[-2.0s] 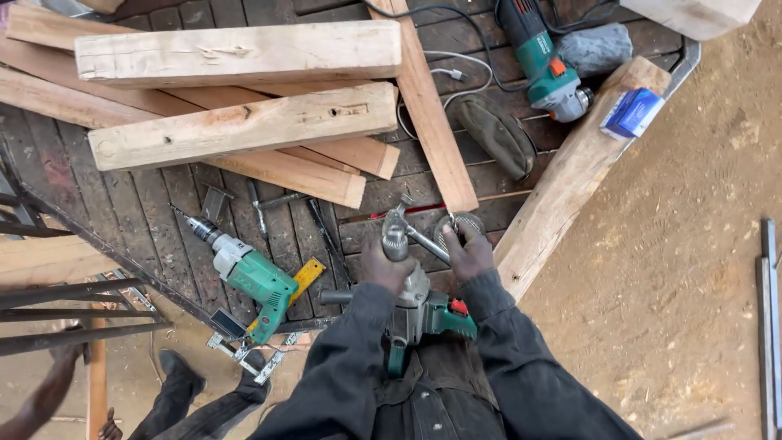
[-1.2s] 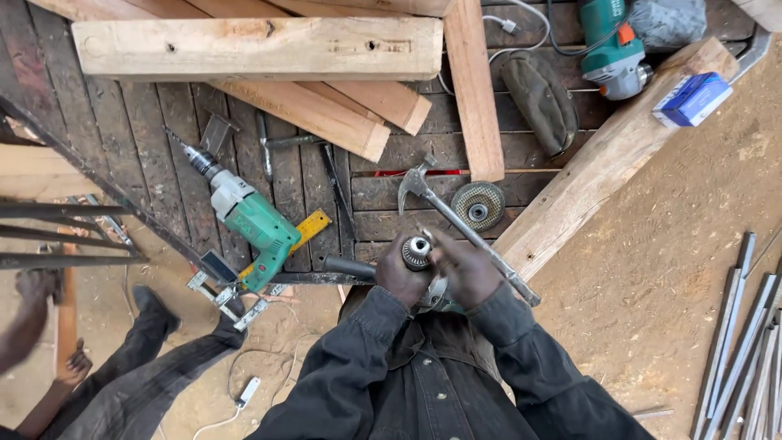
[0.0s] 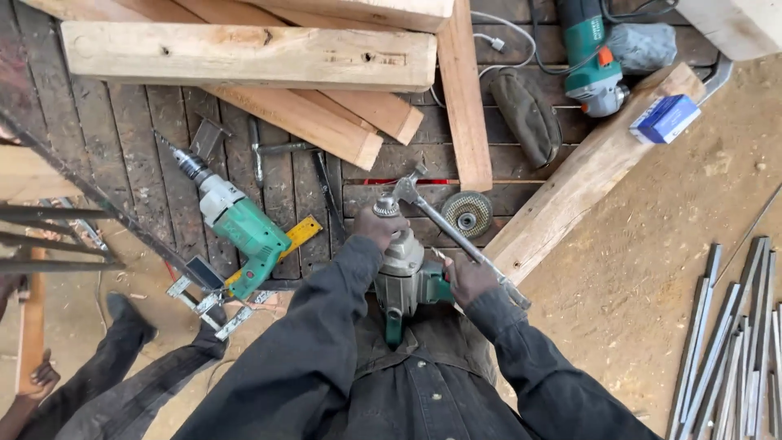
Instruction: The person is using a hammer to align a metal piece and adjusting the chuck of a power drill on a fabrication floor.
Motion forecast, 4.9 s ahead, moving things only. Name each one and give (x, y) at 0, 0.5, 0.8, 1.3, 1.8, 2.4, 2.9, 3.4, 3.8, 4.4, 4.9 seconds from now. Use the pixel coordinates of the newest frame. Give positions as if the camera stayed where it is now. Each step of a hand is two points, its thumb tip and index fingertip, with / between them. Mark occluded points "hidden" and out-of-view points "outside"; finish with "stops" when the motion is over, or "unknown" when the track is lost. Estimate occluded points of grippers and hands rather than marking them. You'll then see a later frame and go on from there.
large grey and green power drill with red trigger: (401, 271) (357, 281) (350, 275) (371, 269) (393, 248) (391, 248) (391, 250) (392, 249) (393, 246) (386, 248) (387, 254)
steel twist drill bit: (439, 254) (406, 252) (402, 254) (415, 234) (426, 210) (428, 210) (438, 207) (440, 204) (440, 200) (432, 205) (424, 214)
left hand: (412, 224)/(400, 214) (384, 222)/(370, 214) (352, 218)/(370, 228) (391, 205)/(371, 203) (391, 184)/(375, 182) (388, 187)/(367, 186) (376, 291)/(370, 286) (294, 360)/(292, 357) (313, 397)/(319, 389) (319, 361)/(322, 356) (378, 182)/(355, 174)
right hand: (446, 257)/(457, 269) (411, 258)/(410, 263) (406, 259)/(401, 258) (415, 249)/(420, 241) (437, 227)/(440, 216) (434, 224)/(444, 219) (440, 214)/(449, 215) (437, 214)/(451, 211) (440, 212)/(451, 213) (432, 215)/(442, 213) (427, 219)/(437, 217)

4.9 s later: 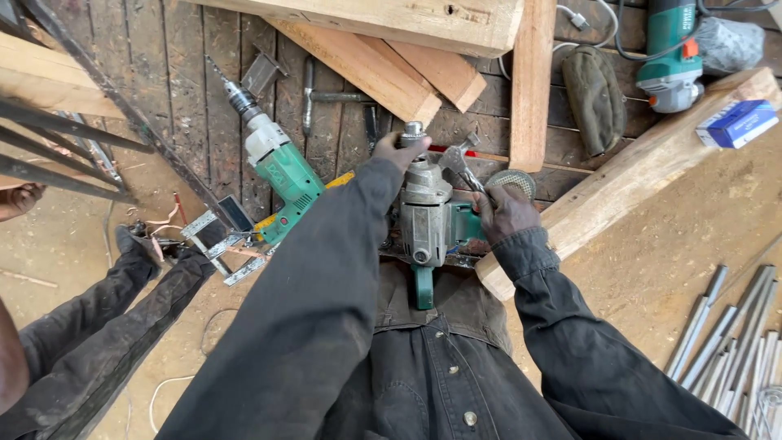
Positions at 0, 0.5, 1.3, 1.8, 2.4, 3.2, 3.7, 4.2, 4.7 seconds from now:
large grey and green power drill with red trigger: (426, 222) (441, 248) (436, 241) (436, 242) (435, 246) stops
steel twist drill bit: (473, 187) (448, 159) (435, 140) (428, 145) (432, 153) (422, 147) stops
left hand: (428, 148)/(402, 138) (450, 206)/(434, 182) (451, 173)/(438, 167) (434, 182)/(429, 169) (428, 183)/(428, 173) (443, 184)/(427, 173) stops
right hand: (476, 191)/(484, 191) (450, 150)/(456, 145) (422, 156)/(420, 153) (415, 157)/(420, 162) (453, 174)/(450, 167) (483, 261)/(493, 246) (479, 267)/(491, 241) (479, 264)/(493, 243) (485, 260)/(492, 242)

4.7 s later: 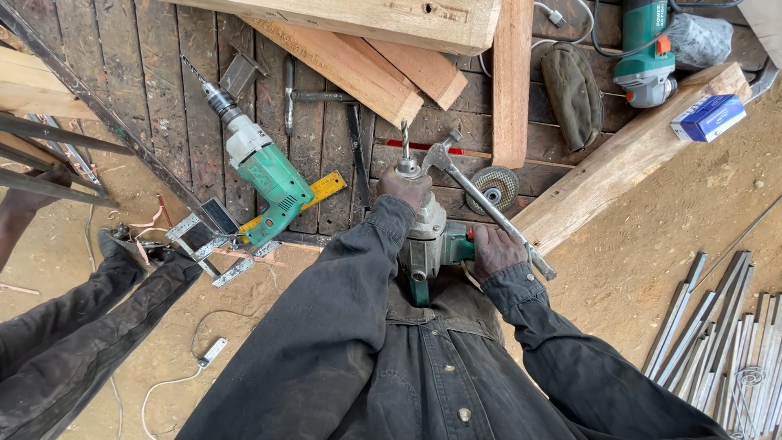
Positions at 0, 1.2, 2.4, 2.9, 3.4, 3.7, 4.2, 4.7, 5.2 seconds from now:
steel twist drill bit: (404, 141) (405, 139) (415, 155) (417, 140) (402, 142) hidden hidden hidden (421, 139)
left hand: (428, 183)/(412, 168) (430, 183)/(418, 171) (433, 192)/(421, 175) (432, 181)/(419, 171) (430, 180)/(417, 173) (431, 177)/(418, 176) (445, 191)/(435, 179) (438, 182)/(429, 170) (443, 178)/(421, 165)
right hand: (474, 255)/(480, 237) (474, 250)/(478, 228) (470, 263)/(476, 241) (465, 265)/(478, 235) (381, 147)/(375, 158) (382, 117)/(381, 153) (385, 124)/(385, 156) (402, 112)/(398, 142) (409, 137)/(412, 134)

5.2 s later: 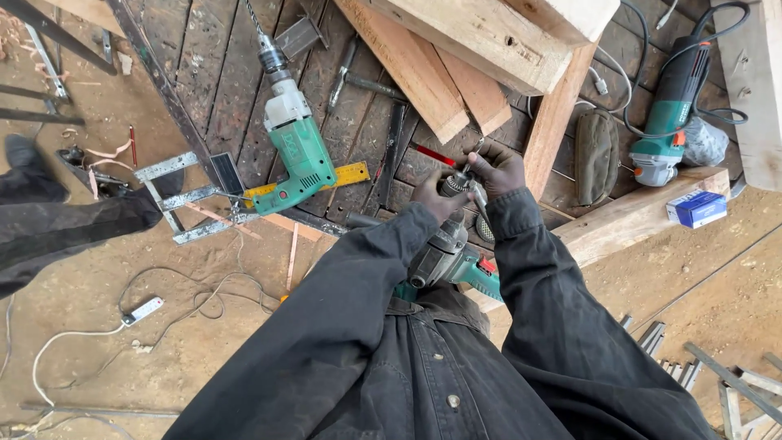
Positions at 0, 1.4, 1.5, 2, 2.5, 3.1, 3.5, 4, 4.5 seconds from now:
right hand: (462, 150)/(465, 148) (461, 152)/(473, 154) (460, 153)/(471, 156) (463, 154)/(473, 155) (458, 153)/(471, 154) (456, 260)/(478, 227) (464, 285)/(487, 259) (464, 284)/(489, 250) (463, 283)/(489, 250)

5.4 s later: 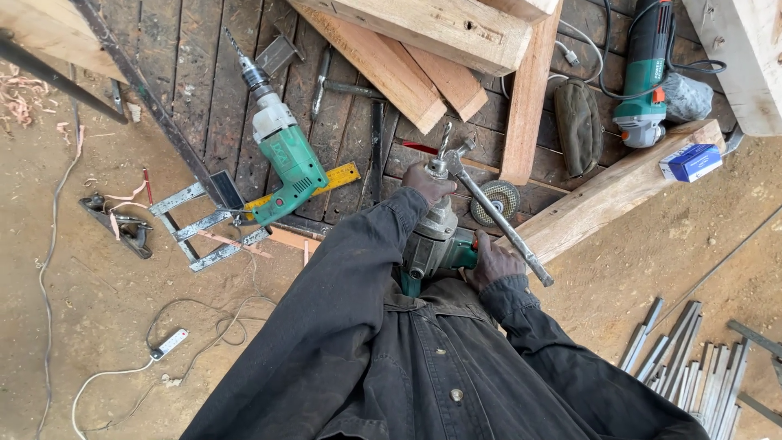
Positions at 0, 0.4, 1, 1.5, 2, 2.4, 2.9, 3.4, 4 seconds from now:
large grey and green power drill with red trigger: (429, 242) (420, 280) (398, 318) (390, 317) (391, 316) (392, 313) (395, 301) (386, 297) (386, 297)
steel twist drill bit: (444, 141) (416, 180) (412, 225) (402, 232) (405, 235) (404, 229) stops
steel claw hammer: (494, 213) (494, 213) (494, 213) (494, 213) (494, 213) (494, 213) (494, 213) (494, 210) (466, 234)
dark angle iron piece: (376, 152) (376, 152) (376, 152) (376, 152) (376, 152) (376, 152) (376, 152) (380, 139) (360, 206)
left hand: (452, 188)/(444, 177) (434, 226)/(422, 213) (406, 270)/(396, 253) (400, 279)/(391, 265) (400, 280)/(389, 263) (404, 275)/(387, 260) (401, 265)/(375, 255) (393, 163)/(370, 143) (373, 214)/(373, 200)
right hand: (467, 274)/(479, 234) (459, 306)/(467, 268) (412, 356)/(426, 322) (414, 350)/(419, 324) (401, 362)/(418, 326) (408, 357)/(421, 322) (407, 345)/(423, 313) (468, 228)/(490, 212) (464, 251)/(469, 246)

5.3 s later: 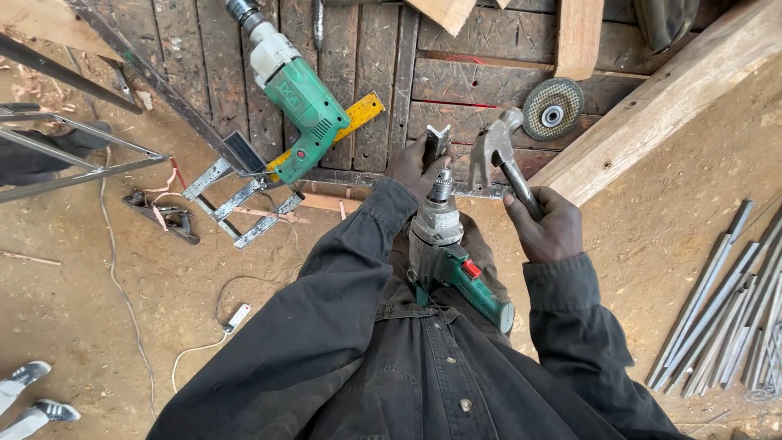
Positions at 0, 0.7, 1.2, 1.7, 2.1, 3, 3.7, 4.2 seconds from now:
steel claw hammer: (513, 176) (542, 167) (499, 180) (494, 170) (544, 164) (542, 193) (525, 158) (503, 164)
dark angle iron piece: (435, 147) (441, 150) (434, 144) (429, 160) (422, 148) (438, 156) (440, 156) (420, 172)
left hand: (448, 159)/(440, 133) (452, 164)/(445, 144) (445, 167)/(436, 153) (443, 172)/(441, 163) (438, 162)/(433, 153) (445, 164)/(439, 151) (442, 165)/(436, 152) (433, 185)/(423, 177)
right hand: (511, 200)/(517, 199) (546, 202)/(532, 241) (510, 215)/(516, 248) (503, 190)/(512, 232) (550, 202)/(534, 248) (535, 225)/(525, 256) (528, 182)/(538, 220) (509, 190)/(522, 227)

